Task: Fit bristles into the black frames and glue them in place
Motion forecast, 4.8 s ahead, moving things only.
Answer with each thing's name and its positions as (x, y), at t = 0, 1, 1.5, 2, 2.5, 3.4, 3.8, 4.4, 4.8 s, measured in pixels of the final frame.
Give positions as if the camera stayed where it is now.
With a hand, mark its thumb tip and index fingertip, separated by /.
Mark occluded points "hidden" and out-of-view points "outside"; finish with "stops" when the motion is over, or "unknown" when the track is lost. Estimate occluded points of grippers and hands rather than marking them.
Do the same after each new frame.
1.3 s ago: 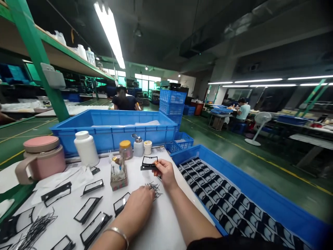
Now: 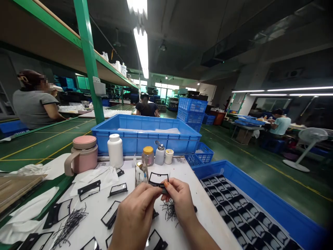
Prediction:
black plastic frame with clear window: (158, 181) (156, 186) (157, 186) (156, 186) (156, 186) (155, 187) (153, 188) (154, 188) (156, 185)
thin black bristle: (160, 187) (157, 193) (158, 191) (158, 190) (157, 190) hidden hidden hidden hidden
left hand: (156, 195)/(164, 193) (153, 191)/(156, 192) (154, 192)/(158, 192) (153, 191)/(157, 191) (152, 190)/(156, 190) (151, 190)/(149, 176) (152, 188)/(148, 175) (151, 189)/(148, 176) (151, 187)/(142, 170)
right hand: (164, 181)/(161, 187) (163, 185)/(157, 188) (164, 184)/(157, 188) (163, 185)/(157, 188) (162, 186)/(155, 189) (160, 190)/(156, 189) (160, 193)/(156, 188) (160, 194)/(156, 188) (162, 189)/(161, 185)

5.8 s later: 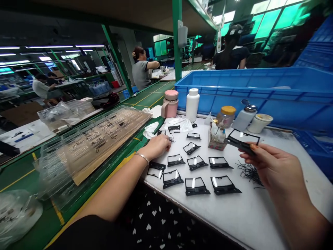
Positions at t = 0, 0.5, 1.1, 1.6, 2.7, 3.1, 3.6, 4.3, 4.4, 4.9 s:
black plastic frame with clear window: (242, 141) (240, 142) (238, 142) (237, 143) (237, 146) stops
thin black bristle: hidden (235, 142) (235, 145) (233, 146) (234, 150) hidden hidden hidden hidden hidden
left hand: (167, 147)/(168, 151) (226, 143)/(234, 144) (228, 147)/(234, 147) (229, 147)/(232, 148) (229, 148)/(232, 150) (229, 147)/(230, 140) (232, 146)/(229, 142) stops
right hand: (248, 146)/(246, 144) (245, 145)/(238, 145) (246, 145)/(238, 146) (246, 145)/(238, 145) (236, 150)/(238, 148) (241, 150)/(243, 148) (239, 150)/(242, 149) (237, 151)/(240, 148) stops

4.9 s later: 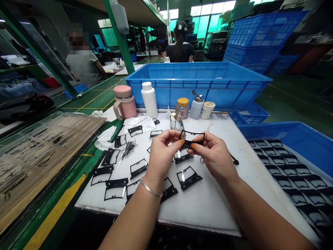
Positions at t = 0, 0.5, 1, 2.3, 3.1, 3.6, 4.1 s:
black plastic frame with clear window: (192, 139) (193, 139) (188, 138) (192, 134) (190, 136) (202, 152) (207, 148)
left hand: (185, 140)/(184, 136) (187, 141)/(185, 136) (183, 138)/(181, 135) (179, 133)/(174, 124) (179, 134)/(177, 130) (192, 144)/(194, 137) (198, 146)/(199, 141)
right hand: (190, 144)/(194, 142) (190, 142)/(194, 143) (194, 139)/(190, 139) (203, 132)/(193, 133) (205, 132)/(195, 133) (199, 145)/(200, 143) (208, 135)/(206, 136)

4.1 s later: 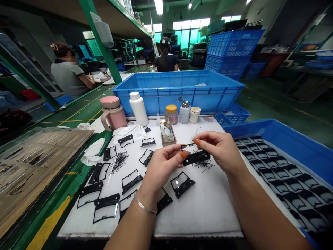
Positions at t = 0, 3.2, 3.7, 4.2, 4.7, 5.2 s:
black plastic frame with clear window: (195, 153) (181, 142) stops
translucent glue bottle with needle tip: (195, 134) hidden hidden (216, 145) (224, 143) (221, 143)
left hand: (186, 152)/(188, 146) (181, 151)/(186, 152) stops

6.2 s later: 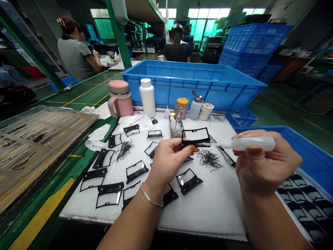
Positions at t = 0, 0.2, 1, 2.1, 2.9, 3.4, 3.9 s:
black plastic frame with clear window: (196, 138) (195, 137) (188, 131) (170, 123) (184, 129) stops
translucent glue bottle with needle tip: (250, 144) (258, 142) hidden hidden hidden hidden hidden
left hand: (196, 146)/(199, 148) (196, 145)/(198, 148) (189, 140)/(192, 139) (172, 130)/(176, 128) (185, 137)/(188, 137) (185, 138)/(189, 137) (185, 140)/(190, 139)
right hand: (250, 143)/(245, 138) (264, 141)/(250, 137) (202, 137)/(202, 132) (178, 127)/(174, 125) (224, 117)/(221, 118) (216, 120)/(213, 121) (227, 118)/(225, 120)

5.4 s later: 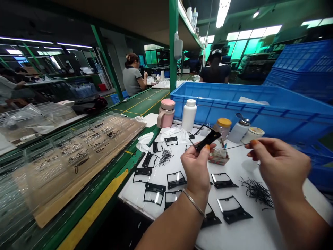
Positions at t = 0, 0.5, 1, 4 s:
black plastic frame with clear window: (204, 138) (225, 150) (248, 164) outside

